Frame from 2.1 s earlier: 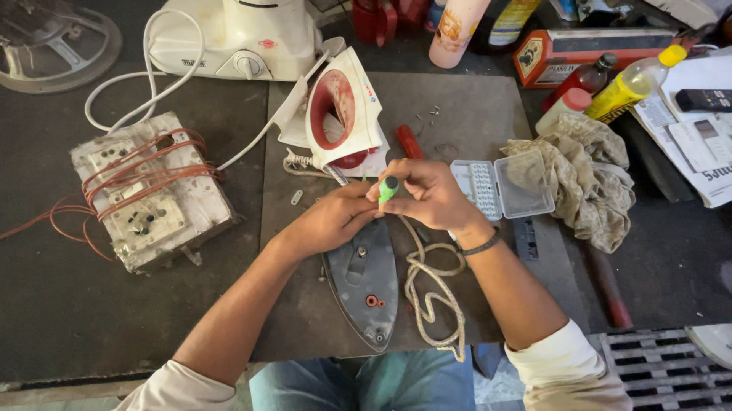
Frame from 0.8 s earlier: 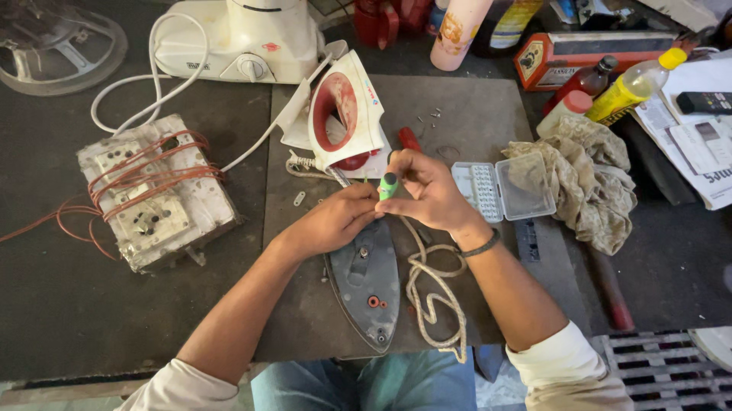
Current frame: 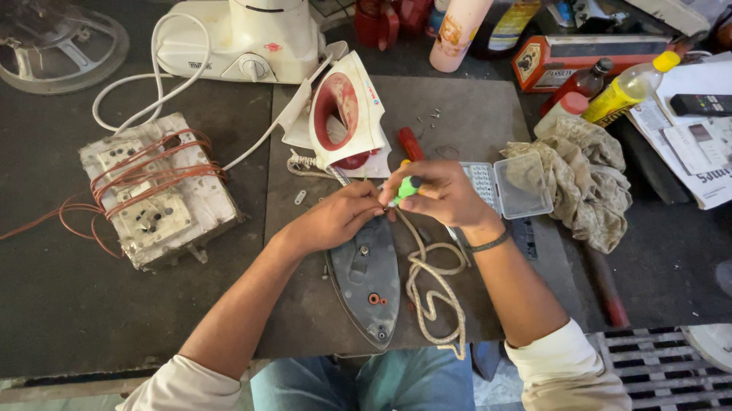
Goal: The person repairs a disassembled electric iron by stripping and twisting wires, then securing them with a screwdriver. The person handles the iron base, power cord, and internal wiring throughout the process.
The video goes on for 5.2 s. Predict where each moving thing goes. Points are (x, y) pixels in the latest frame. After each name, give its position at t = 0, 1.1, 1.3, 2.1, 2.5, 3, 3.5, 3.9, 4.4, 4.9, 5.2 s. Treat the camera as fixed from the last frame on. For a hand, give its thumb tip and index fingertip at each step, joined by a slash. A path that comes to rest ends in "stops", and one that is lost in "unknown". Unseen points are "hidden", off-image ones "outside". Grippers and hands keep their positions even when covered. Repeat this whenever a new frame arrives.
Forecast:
green-handled screwdriver: (405, 190) (401, 191) (403, 198) (411, 164) (398, 190) (397, 193) (396, 193) stops
left hand: (379, 216)/(389, 214) (382, 215)/(390, 210) (381, 217)/(389, 212) (374, 222)/(388, 204) (366, 223)/(386, 208) (365, 224)/(386, 210) (364, 222)/(386, 210) (373, 226)/(384, 206) (363, 219)/(382, 207) (353, 220)/(381, 205) (352, 222)/(382, 208)
right hand: (404, 207)/(392, 188) (400, 211)/(392, 177) (394, 216)/(401, 193) (400, 184)/(404, 185) (395, 221)/(396, 214) (392, 222)/(391, 216) (389, 220)/(392, 221) (387, 219)/(402, 225) (390, 226)/(391, 227) stops

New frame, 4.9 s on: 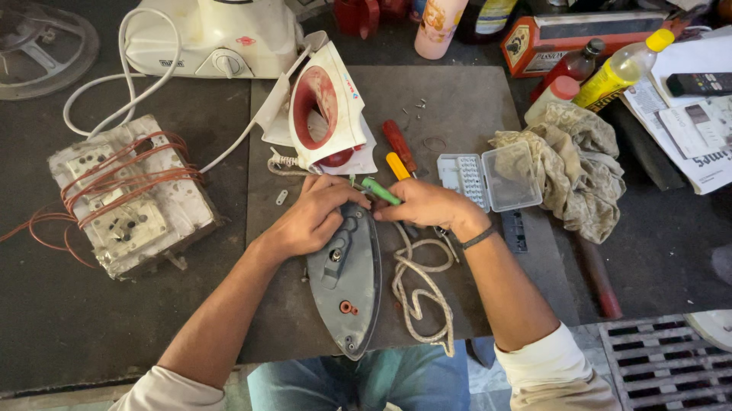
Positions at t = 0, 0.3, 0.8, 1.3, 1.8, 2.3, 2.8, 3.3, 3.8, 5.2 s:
green-handled screwdriver: (381, 192) (378, 195) (378, 196) (385, 182) (377, 194) (375, 194) (375, 197) (378, 198) (375, 197) (384, 169)
left hand: (334, 221)/(363, 204) (334, 223)/(364, 207) (336, 225)/(367, 207) (341, 221)/(365, 207) (344, 218)/(361, 205) (344, 220)/(362, 209) (344, 219)/(358, 212) (347, 217)/(359, 210) (346, 216)/(361, 207) (368, 213)/(366, 196)
right hand: (376, 217)/(378, 221) (373, 221)/(378, 223) (377, 222)/(384, 221) (377, 202)/(382, 209) (371, 220)/(366, 211) (371, 222)/(370, 214) (373, 229)/(366, 214) (375, 221)/(371, 213) (373, 225)/(368, 211) (374, 194)/(366, 196)

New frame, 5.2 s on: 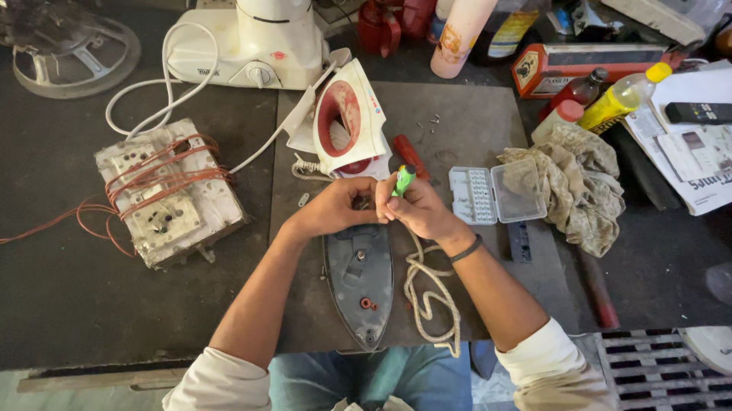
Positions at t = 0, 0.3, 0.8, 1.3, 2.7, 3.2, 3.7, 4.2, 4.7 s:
green-handled screwdriver: (403, 182) (404, 182) (402, 188) (402, 192) (405, 196) (399, 198) (404, 193) (399, 180) (397, 181)
right hand: (392, 203)/(384, 205) (393, 201)/(387, 205) (390, 212)/(384, 211) (394, 211)/(379, 211) (387, 217)/(385, 213) (385, 219)/(378, 201) (391, 209)/(381, 190) (380, 202)/(384, 192) (384, 204)/(385, 190)

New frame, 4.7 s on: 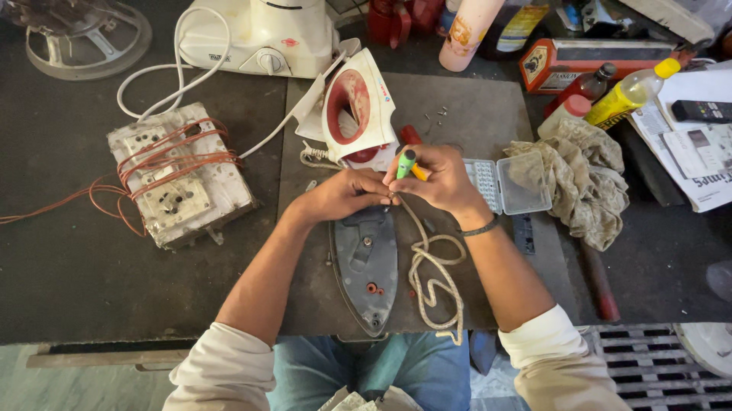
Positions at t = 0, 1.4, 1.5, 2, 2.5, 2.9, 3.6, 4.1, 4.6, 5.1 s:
green-handled screwdriver: (405, 166) (395, 198) (394, 201) (394, 201) (396, 202) (397, 202) (403, 190) (410, 172) (410, 176) (405, 187)
left hand: (387, 205)/(399, 201) (371, 219)/(384, 198) (372, 219)/(383, 198) (371, 219)/(383, 200) (371, 221)/(382, 199) (371, 220)/(383, 200) (373, 220)/(385, 199) (379, 196)/(380, 188) (379, 192)/(379, 185) (381, 187)/(383, 184)
right hand: (392, 188)/(393, 175) (390, 213)/(385, 199) (390, 214)/(387, 203) (388, 216)/(392, 204) (390, 217)/(392, 205) (391, 216)/(390, 205) (391, 206)/(387, 197) (392, 186)/(390, 179) (390, 189)/(386, 181) (395, 191)/(385, 179)

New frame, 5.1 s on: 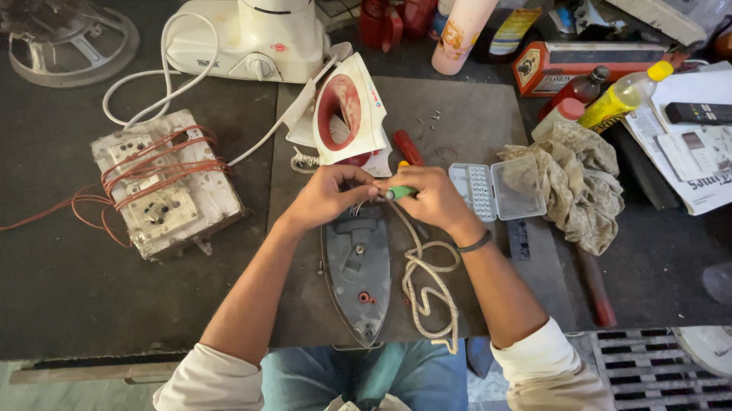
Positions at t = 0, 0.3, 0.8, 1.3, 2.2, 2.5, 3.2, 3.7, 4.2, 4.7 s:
green-handled screwdriver: (400, 192) (398, 193) (400, 196) (404, 199) (403, 212) (403, 212) (395, 208) (397, 214) (398, 217) (391, 201)
grey iron base plate: (358, 275) (358, 275) (359, 273) (362, 265) (358, 260) (358, 260) (357, 264) stops
braided power cord: (429, 282) (430, 283) (431, 281) (432, 263) (423, 253) (425, 257) (424, 256) (425, 259) (426, 258) (423, 248)
left hand: (376, 192)/(378, 188) (375, 196)/(373, 194) (366, 241)/(373, 208) (365, 242)/(377, 203) (358, 245)/(373, 208) (355, 242)/(376, 205) (355, 242)/(374, 208) (353, 242)/(373, 211) (351, 252)/(374, 211) (327, 275)/(378, 205)
right hand: (390, 195)/(380, 183) (390, 195)/(380, 183) (393, 206)/(389, 193) (403, 208)/(391, 197) (406, 218)/(393, 204) (407, 217)/(394, 205) (394, 219)/(388, 207) (400, 223)/(393, 211) (400, 226)/(389, 214) (384, 210)/(382, 209)

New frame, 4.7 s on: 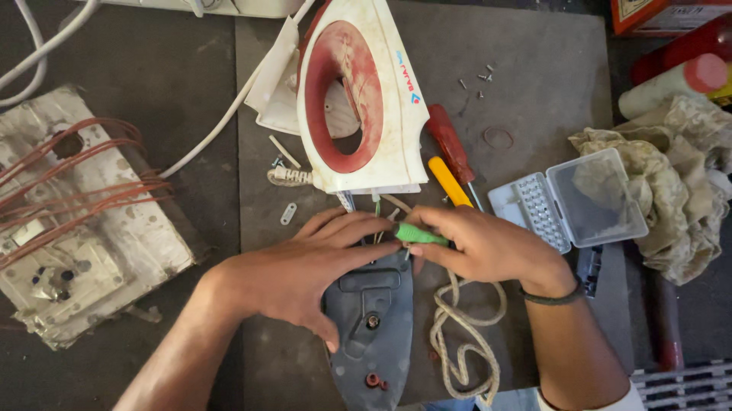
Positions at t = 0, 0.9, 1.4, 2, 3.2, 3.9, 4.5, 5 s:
green-handled screwdriver: (420, 235) (420, 225) (424, 224) (431, 236) (421, 241) (421, 247) (439, 221) (424, 231)
left hand: (327, 352)/(401, 246) (323, 352)/(393, 233) (321, 327)/(382, 254) (319, 321)/(382, 252) (340, 300)/(389, 251) (355, 276)/(386, 261) (373, 308)/(389, 251) (356, 316)/(388, 246)
right hand: (410, 253)/(404, 242) (418, 248)/(420, 233) (415, 248)/(418, 237) (424, 261)/(414, 249) (408, 265)/(402, 248) (405, 274)/(405, 255) (414, 244)/(417, 229) (416, 249)/(417, 234)

